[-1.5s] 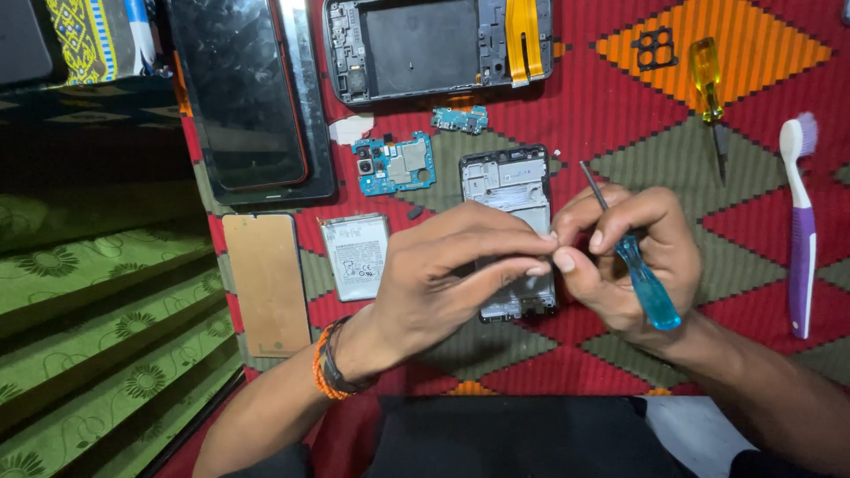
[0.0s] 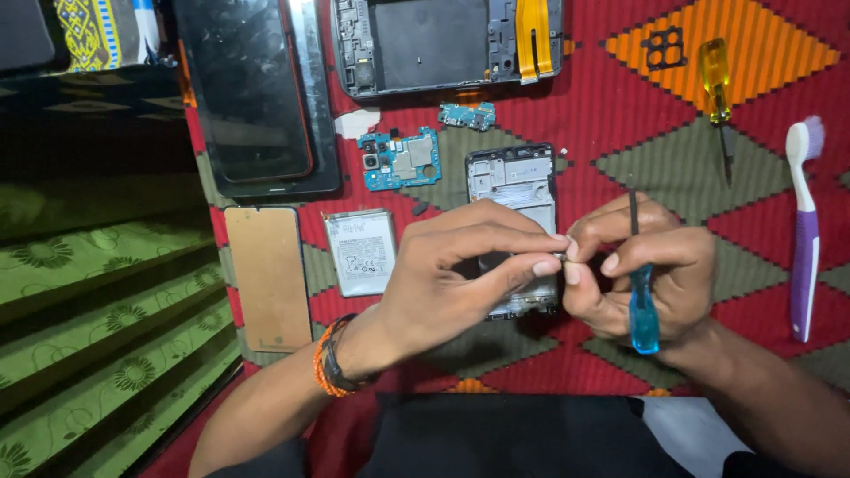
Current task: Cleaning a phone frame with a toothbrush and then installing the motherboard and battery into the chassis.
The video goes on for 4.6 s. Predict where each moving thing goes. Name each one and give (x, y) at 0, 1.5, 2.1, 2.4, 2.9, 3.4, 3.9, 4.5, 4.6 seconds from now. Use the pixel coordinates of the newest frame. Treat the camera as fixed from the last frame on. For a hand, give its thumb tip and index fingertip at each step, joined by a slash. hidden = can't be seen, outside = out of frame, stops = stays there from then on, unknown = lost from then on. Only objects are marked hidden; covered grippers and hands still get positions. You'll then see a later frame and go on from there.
blue-handled screwdriver: (640, 284) (660, 308) (752, 292) (713, 236) (653, 149) (647, 136) stops
blue phone motherboard: (400, 159) (400, 159) (400, 159) (400, 159) (400, 159) (400, 159) (400, 159) (435, 180) (448, 187)
tiny silver vibration motor: (562, 255) (577, 272) (557, 284) (563, 299) (566, 285) (553, 223) (576, 202) (603, 178) (598, 179)
left hand: (553, 266)/(561, 244) (547, 289)/(554, 268) (555, 296)/(558, 280) (564, 315)/(560, 291) (562, 292)/(558, 273) (535, 250)/(538, 232) (463, 180)/(394, 122) (432, 212)/(441, 134) (455, 221)/(476, 151)
right hand: (567, 255)/(621, 275) (582, 259)/(623, 300) (734, 211)/(707, 201) (718, 221)/(705, 199) (620, 148)/(681, 147) (570, 237)/(583, 218) (612, 182)/(591, 177) (605, 184)/(607, 164) (596, 188)/(601, 167)

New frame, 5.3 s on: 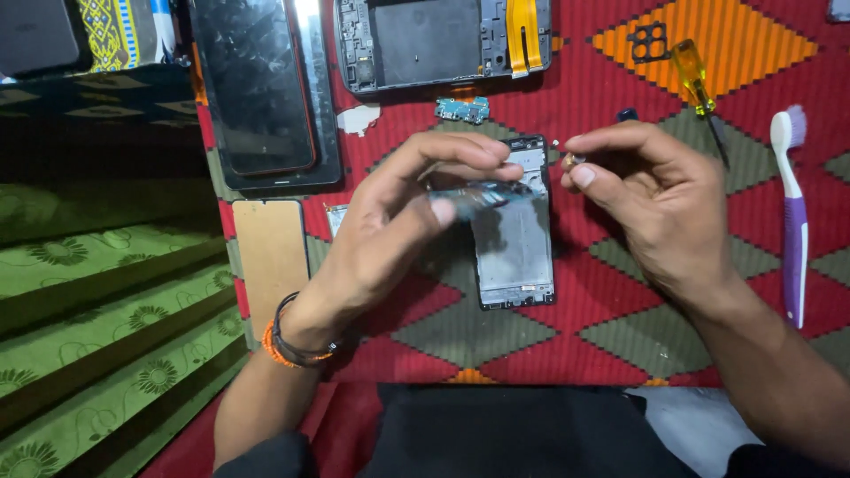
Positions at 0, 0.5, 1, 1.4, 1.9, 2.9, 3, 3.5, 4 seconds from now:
blue phone motherboard: (486, 197) (493, 190) (504, 190) (519, 198) (513, 213) (522, 225) stops
tiny silver vibration motor: (572, 161) (563, 176) (569, 172) (577, 165) (581, 169) (571, 177) (565, 182) (552, 192) (551, 193)
left hand: (456, 200)/(492, 168) (449, 148)/(496, 142) (494, 202)/(490, 143) (503, 214)/(495, 153) (507, 220)/(503, 168) (518, 227)/(522, 178) stops
right hand: (574, 173)/(571, 144) (571, 179)/(572, 160) (575, 174)/(581, 158) (585, 166)/(591, 149) (582, 171)/(590, 159) (568, 186)/(578, 168) (559, 197)/(575, 175) (542, 206)/(563, 186) (546, 200)/(567, 187)

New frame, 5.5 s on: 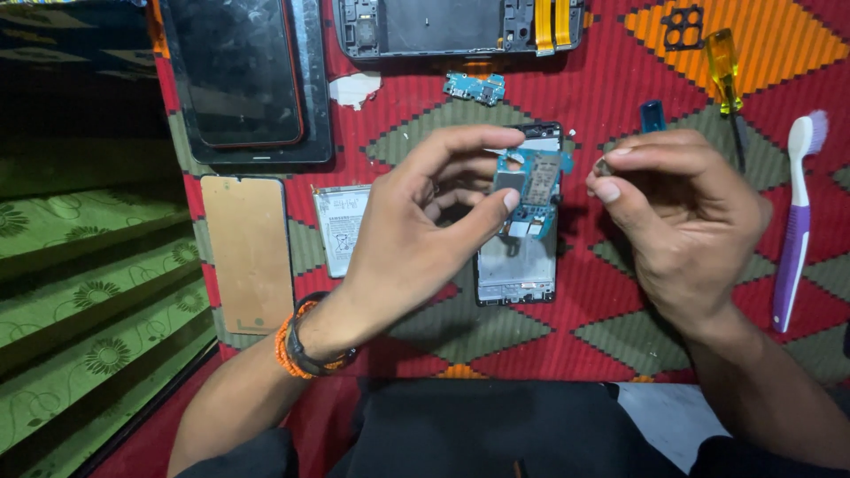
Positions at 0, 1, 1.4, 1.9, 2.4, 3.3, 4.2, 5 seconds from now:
blue phone motherboard: (531, 190) (543, 224) (542, 230) (534, 239) (535, 246) (558, 242) (561, 253) (556, 258)
tiny silver vibration motor: (602, 167) (558, 193) (553, 193) (548, 200) hidden hidden hidden hidden
left hand: (516, 199)/(520, 141) (538, 214)/(553, 170) (536, 211)/(556, 176) (536, 216)/(551, 189) (531, 215)/(554, 197) (534, 215)/(546, 197) (536, 223)/(556, 201) (541, 226)/(554, 211)
right hand: (594, 173)/(616, 161) (542, 206)/(572, 203) (542, 203)/(565, 204) (554, 200)/(556, 209) (563, 209)/(561, 213) (553, 225)/(565, 211) (558, 226)/(565, 219) (550, 233)/(555, 226)

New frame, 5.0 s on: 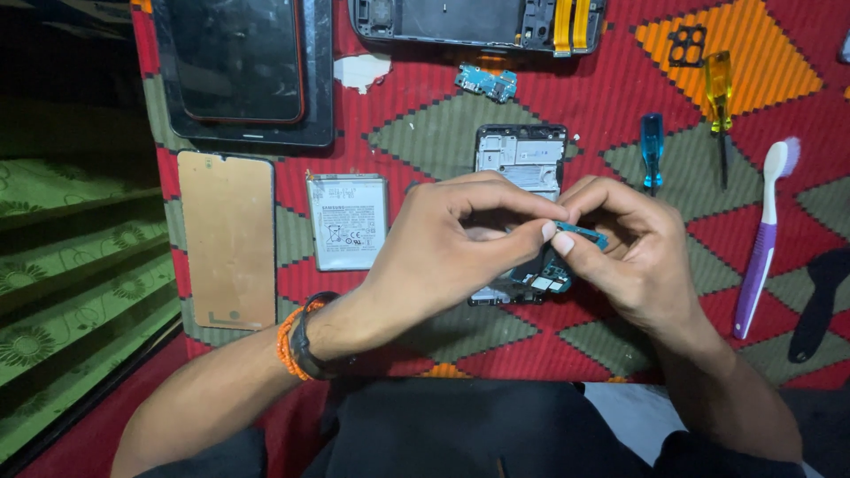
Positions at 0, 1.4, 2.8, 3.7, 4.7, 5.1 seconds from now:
blue phone motherboard: (560, 259) (612, 295) (612, 301) (613, 310) (612, 315) (616, 318)
left hand: (553, 226)/(567, 212) (592, 303)/(606, 285) (584, 307)/(605, 289) (586, 316)/(603, 301) (592, 323)/(605, 309) (585, 307)/(596, 287)
right hand: (552, 234)/(556, 228) (610, 314)/(620, 286) (607, 319)/(618, 293) (611, 322)/(627, 304) (608, 323)/(623, 309) (606, 319)/(616, 304)

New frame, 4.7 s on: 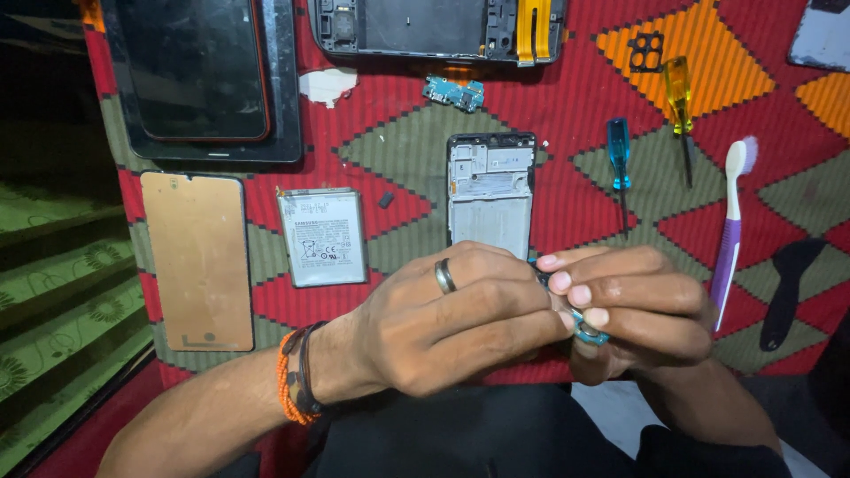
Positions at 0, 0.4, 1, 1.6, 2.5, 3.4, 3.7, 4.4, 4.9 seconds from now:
blue phone motherboard: (579, 319) (584, 320) (568, 287) (512, 297) (365, 155) (363, 143) stops
left hand: (556, 329)/(569, 314) (551, 312)/(560, 292) (546, 292)/(571, 284) (553, 310)/(558, 300) (542, 380)/(577, 388) (518, 239)/(538, 215) (530, 237)/(541, 204) (518, 216)/(526, 183) (496, 204)/(504, 184)
right hand: (577, 326)/(591, 311) (576, 322)/(586, 306) (574, 288)/(576, 273) (569, 291)/(561, 270) (379, 155)/(374, 149) (565, 217)/(566, 190) (535, 227)/(551, 208) (541, 202)/(554, 198) (533, 188)/(538, 189)

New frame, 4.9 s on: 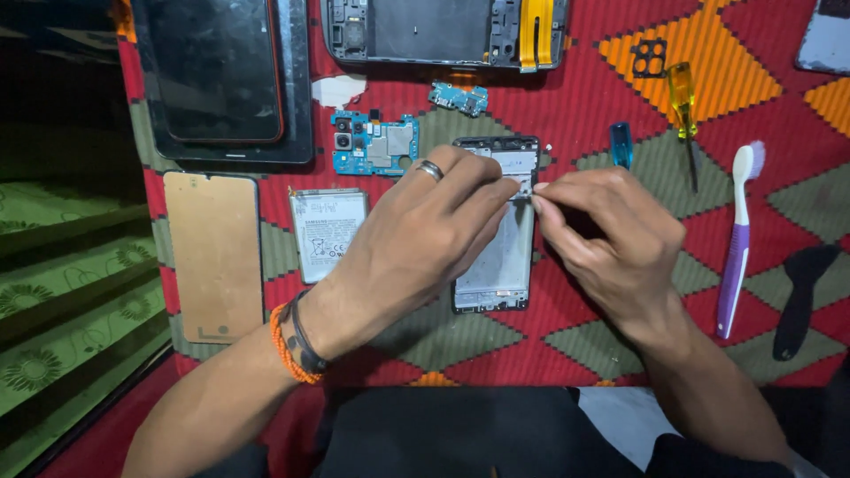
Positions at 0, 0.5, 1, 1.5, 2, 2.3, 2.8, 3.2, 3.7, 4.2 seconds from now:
blue-handled screwdriver: (622, 151) (622, 151) (622, 151) (622, 151) (622, 151) (622, 151) (622, 151) (622, 151) (693, 173) (632, 188)
left hand: (502, 202)/(509, 183) (499, 200)/(503, 180) (499, 201)/(501, 180) (495, 202)/(497, 183) (498, 202)/(503, 178) (498, 200)/(498, 179) (503, 204)/(489, 188) (500, 198)/(489, 186) (483, 208)/(511, 183) (489, 190)/(519, 170)
right hand: (539, 188)/(543, 189) (527, 200)/(533, 190) (529, 194)/(530, 189) (539, 194)/(532, 187) (533, 189)/(530, 186) (532, 188)/(534, 189) (525, 197)/(522, 179) (605, 167)/(641, 131) (693, 156)/(691, 172) (576, 204)/(585, 196)

